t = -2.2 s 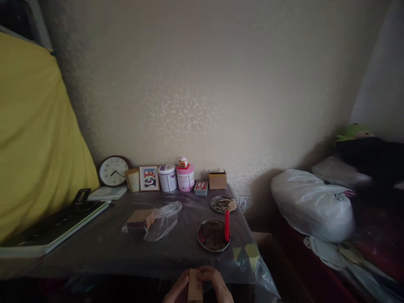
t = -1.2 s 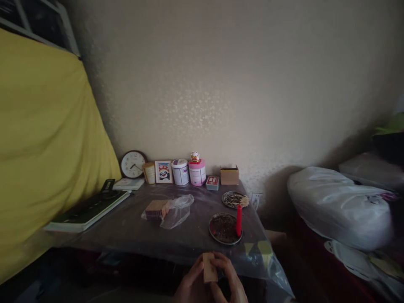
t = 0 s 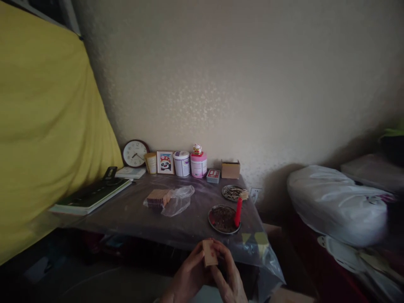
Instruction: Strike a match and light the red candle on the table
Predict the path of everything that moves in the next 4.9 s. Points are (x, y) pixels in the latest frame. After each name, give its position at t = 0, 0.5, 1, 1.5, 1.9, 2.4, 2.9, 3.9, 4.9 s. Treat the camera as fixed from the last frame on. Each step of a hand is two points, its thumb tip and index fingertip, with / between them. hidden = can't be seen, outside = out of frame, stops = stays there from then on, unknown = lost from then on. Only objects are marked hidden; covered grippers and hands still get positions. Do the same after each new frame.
small brown matchbox: (210, 253) (212, 255) (214, 269) (212, 270) (210, 274) (211, 277) (211, 282) (209, 269) (211, 272)
left hand: (205, 251)/(213, 243) (206, 253)/(212, 240) (209, 259)/(217, 253) (207, 260)/(217, 254) (205, 261)/(216, 259) (206, 264)/(216, 265) (208, 269)/(216, 270) (203, 263)/(211, 247) (205, 266)/(212, 249)
right hand: (213, 263)/(212, 246) (214, 261)/(213, 245) (222, 252)/(221, 257) (222, 253)/(221, 257) (222, 260)/(217, 263) (220, 263)/(213, 264) (223, 270)/(219, 275) (231, 254)/(225, 257) (232, 253)/(231, 256)

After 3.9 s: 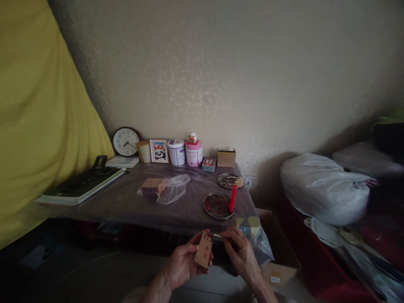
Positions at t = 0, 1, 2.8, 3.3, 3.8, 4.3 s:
small brown matchbox: (204, 251) (205, 253) (205, 235) (207, 235) (208, 236) (210, 235)
wooden matchstick: (217, 236) (222, 233) (213, 243) (215, 240) (217, 238) (219, 236)
left hand: (198, 246)/(206, 231) (200, 248)/(207, 232) (199, 231)/(202, 225) (201, 230)/(203, 223) (203, 234)/(204, 229) (206, 237)/(208, 229)
right hand: (225, 237)/(219, 239) (226, 236)/(225, 238) (213, 244)/(215, 245) (215, 241)/(216, 244) stops

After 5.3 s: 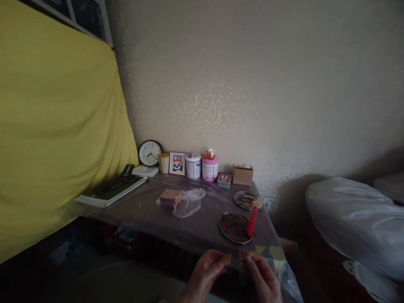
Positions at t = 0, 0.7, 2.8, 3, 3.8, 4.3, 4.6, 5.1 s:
wooden matchstick: (242, 259) (238, 258) hidden hidden (231, 254) (239, 255) (236, 264) (234, 262)
left hand: (222, 261)/(224, 257) (223, 266)/(226, 259) (217, 258)/(219, 250) (218, 258)/(220, 249) (218, 257)/(219, 251) (218, 259)/(220, 254) (220, 266)/(224, 259) (220, 266)/(222, 257)
right hand: (247, 260)/(245, 254) (240, 265)/(238, 261) unknown

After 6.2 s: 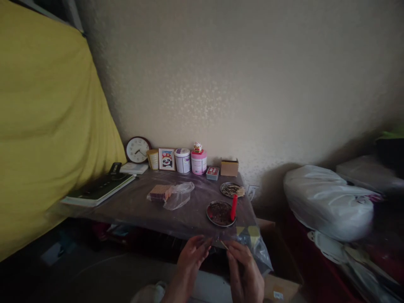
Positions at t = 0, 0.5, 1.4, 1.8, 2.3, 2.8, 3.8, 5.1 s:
small brown matchbox: (208, 244) (207, 244) (210, 246) (210, 246) (209, 247) (212, 246) (196, 241) (194, 230)
wooden matchstick: (224, 245) (226, 235) (216, 243) (216, 243) (215, 243) (219, 241) (233, 230) (245, 207)
left hand: (206, 244)/(204, 237) (203, 243)/(206, 238) (207, 250)/(212, 241) (207, 250)/(211, 241) (207, 250)/(212, 242) (207, 248)/(210, 245) (190, 239)/(191, 234) (186, 229)/(191, 224)
right hand: (227, 254)/(223, 249) (232, 240)/(229, 237) (223, 254)/(218, 246) (222, 255)/(217, 248) (221, 254)/(217, 248) (228, 255)/(222, 249) (241, 234)/(236, 232) (251, 210)/(249, 211)

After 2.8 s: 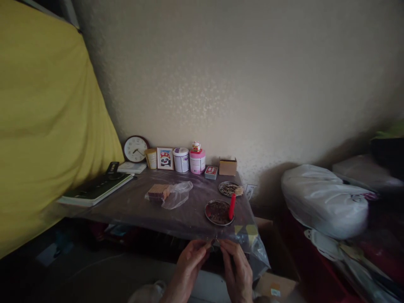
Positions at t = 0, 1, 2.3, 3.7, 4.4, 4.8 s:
small brown matchbox: (210, 245) (194, 240) (192, 229) stops
wooden matchstick: (217, 240) (231, 229) (244, 206) (239, 195) stops
left hand: (205, 247)/(208, 244) (189, 239)/(189, 233) (185, 228)/(190, 223) (181, 230)/(186, 225) stops
right hand: (227, 253)/(220, 248) (239, 233)/(234, 231) (250, 208)/(248, 210) (244, 197)/(245, 200) stops

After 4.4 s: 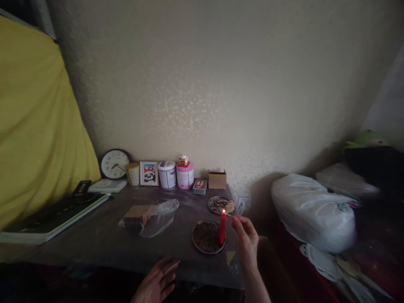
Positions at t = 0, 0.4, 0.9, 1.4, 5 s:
small brown matchbox: (171, 266) (171, 267) (171, 266) (172, 268) (185, 293)
wooden matchstick: (229, 215) (229, 215) (240, 213) (287, 213) hidden
left hand: (161, 269)/(169, 258) (161, 269)/(168, 258) (160, 268)/(168, 258) (161, 269)/(169, 258) (183, 300)/(186, 278)
right hand: (234, 218)/(235, 220) (235, 218)/(235, 220) (250, 218)/(251, 222) (294, 216)/(291, 223) outside/(187, 286)

